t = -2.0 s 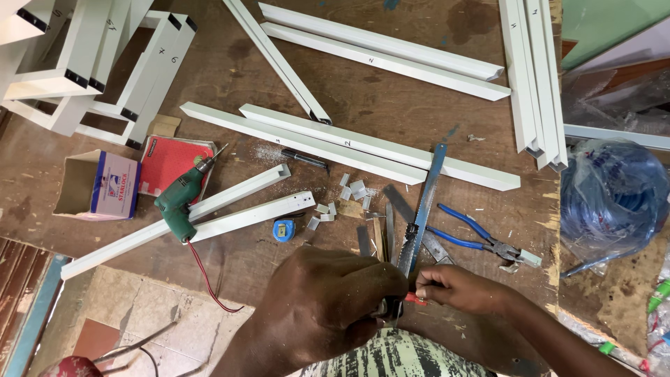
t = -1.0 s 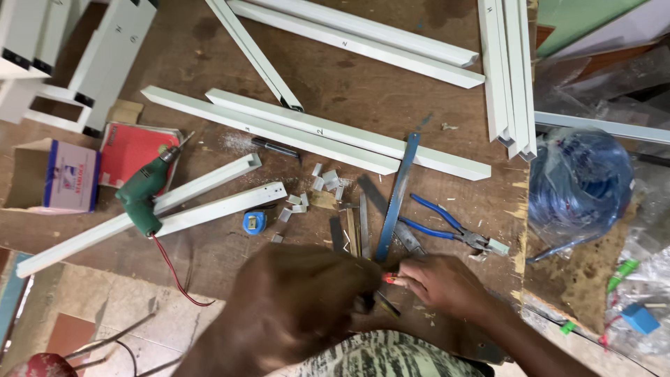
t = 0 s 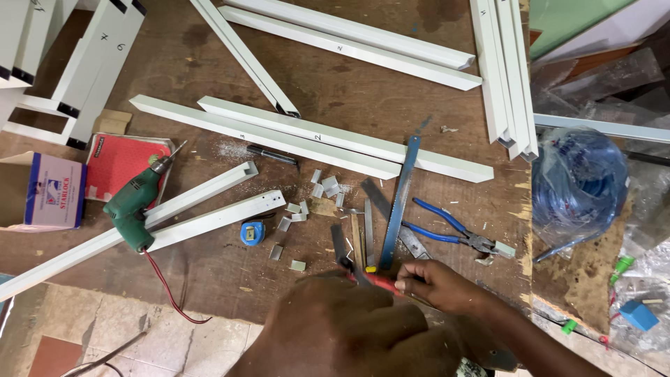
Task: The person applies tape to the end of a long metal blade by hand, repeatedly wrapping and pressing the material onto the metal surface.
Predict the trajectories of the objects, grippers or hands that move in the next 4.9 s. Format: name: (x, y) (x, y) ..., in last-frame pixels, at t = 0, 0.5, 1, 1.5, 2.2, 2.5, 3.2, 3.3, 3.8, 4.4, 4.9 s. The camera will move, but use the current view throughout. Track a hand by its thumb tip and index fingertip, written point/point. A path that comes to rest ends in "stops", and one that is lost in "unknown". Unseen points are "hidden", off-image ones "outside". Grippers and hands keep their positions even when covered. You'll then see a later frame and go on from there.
red-handled hacksaw frame: (351, 276) (344, 279) (337, 281) (331, 282) (334, 295) (338, 293) (331, 287) (325, 285) (342, 96) (364, 164) (376, 161)
short yellow blade piece: hidden hidden hidden hidden (409, 297) (405, 294) (407, 284) (406, 280) (468, 132) (440, 196) (399, 155)
long broken hacksaw blade: (361, 275) (361, 287) (360, 298) (360, 308) (366, 291) (372, 294) (366, 288) (368, 294) hidden hidden hidden
left hand: (424, 363)/(433, 346) (453, 330)/(439, 320) (447, 314)/(434, 312) outside (369, 271)/(365, 269) (368, 260)/(364, 259) (369, 246)/(364, 246) (369, 243)/(364, 242) (324, 130)/(337, 132) (356, 201)/(356, 200) (378, 204)/(389, 202)
right hand: (395, 284)/(397, 289) (410, 289)/(413, 287) (410, 309)/(417, 314) (403, 290)/(398, 286) (394, 293)/(397, 294) (406, 301)/(404, 290) (416, 297)/(420, 293) (417, 288)/(419, 282) (499, 142)/(478, 138) (448, 187)/(456, 201) (452, 173)/(434, 172)

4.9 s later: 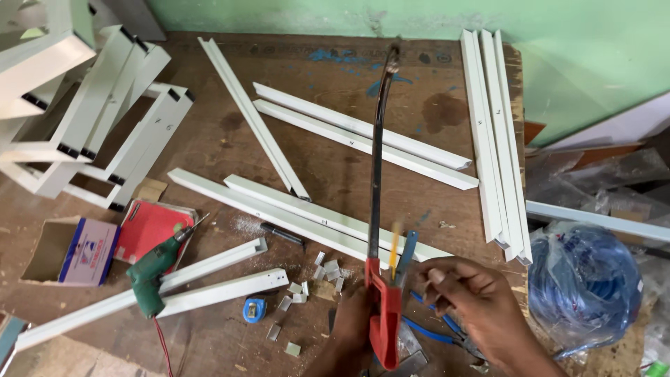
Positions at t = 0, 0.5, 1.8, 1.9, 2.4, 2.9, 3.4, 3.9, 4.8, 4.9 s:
red-handled hacksaw frame: (374, 251) (390, 254) (386, 235) (379, 226) (364, 222) (388, 213) (392, 207) (394, 208) (401, 210) (399, 213)
short yellow blade piece: (395, 247) (404, 256) (427, 245) (427, 235) (450, 234) (487, 250) (471, 216) (464, 227) (422, 223) (415, 224)
left hand: (374, 294)/(384, 293) (388, 292)/(402, 285) (388, 265)/(400, 278) (385, 260)/(391, 275) (367, 271)/(375, 269) (388, 254)/(399, 250) (394, 239)/(404, 250) (395, 244)/(405, 252) (396, 248)/(412, 247) (397, 256)/(414, 251)
right hand: (438, 277)/(423, 272) (417, 268)/(408, 279) (450, 279)/(451, 266) (456, 261)/(447, 259) (455, 228)/(448, 239) (502, 241)/(499, 236) (474, 233)/(453, 206) (436, 286)/(444, 228) (453, 245)/(439, 241) (446, 260)/(433, 247)

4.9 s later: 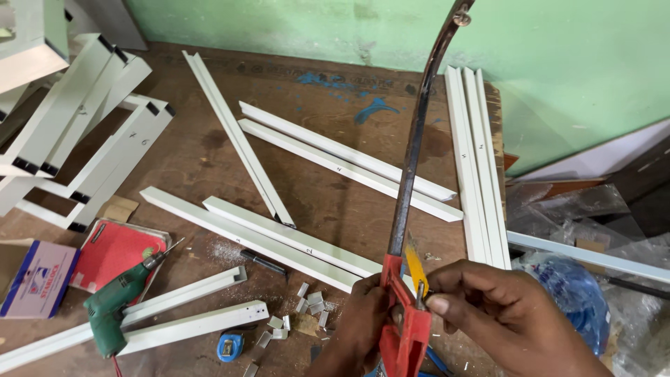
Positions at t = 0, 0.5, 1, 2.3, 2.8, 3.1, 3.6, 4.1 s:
red-handled hacksaw frame: (394, 249) (394, 250) (377, 260) (357, 244) (334, 263) (326, 257) (335, 255) (338, 254)
short yellow blade piece: (416, 268) (430, 266) (394, 247) hidden (372, 271) (366, 271) (378, 270) (380, 271)
file with yellow and black handle: hidden hidden hidden outside (450, 356) (464, 313) (451, 300) (438, 328)
left hand: (390, 296)/(408, 292) (380, 282)/(398, 291) (369, 279)/(390, 282) (343, 295)/(346, 251) (375, 303)/(371, 289) (366, 304)/(364, 287) (372, 303)/(365, 294) (377, 308)/(372, 293)
right hand: (449, 311)/(435, 295) (447, 292)/(432, 277) (397, 249)/(389, 249) outside outside/(454, 356) (480, 337)/(467, 298) (462, 339)/(451, 302) (466, 354)/(446, 313)

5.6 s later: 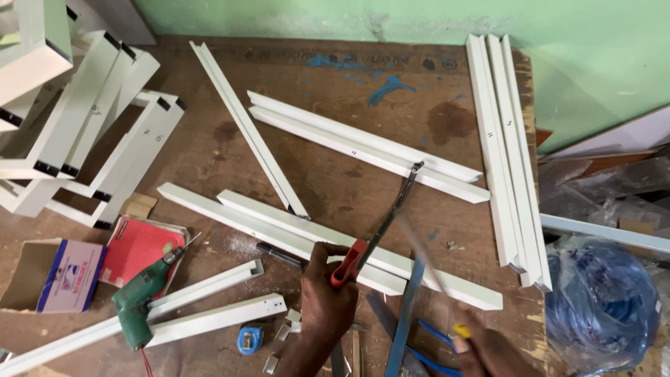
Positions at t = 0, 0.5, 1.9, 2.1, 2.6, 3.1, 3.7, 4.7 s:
red-handled hacksaw frame: (366, 249) (365, 252) (352, 253) (352, 261) (354, 256) (368, 256) (366, 265) (348, 288)
short yellow blade piece: hidden hidden hidden hidden (358, 219) (370, 234) (385, 254) (423, 233)
file with yellow and black handle: (450, 309) (441, 287) (425, 316) (433, 292) (480, 257) (402, 333) (408, 339) (408, 339)
left hand: (346, 277)/(343, 253) (349, 279)/(343, 252) (335, 267)/(330, 248) (334, 267)/(328, 253) (326, 280)/(328, 257) (349, 309)/(346, 275) (357, 315)/(352, 287) (317, 323)/(317, 290)
right hand: (460, 344)/(456, 304) (467, 322)/(461, 290) (457, 333)/(442, 313) (445, 306)/(432, 281) (494, 303)/(496, 272) (411, 326)/(416, 311) (381, 269)/(377, 279) (452, 311)/(443, 313)

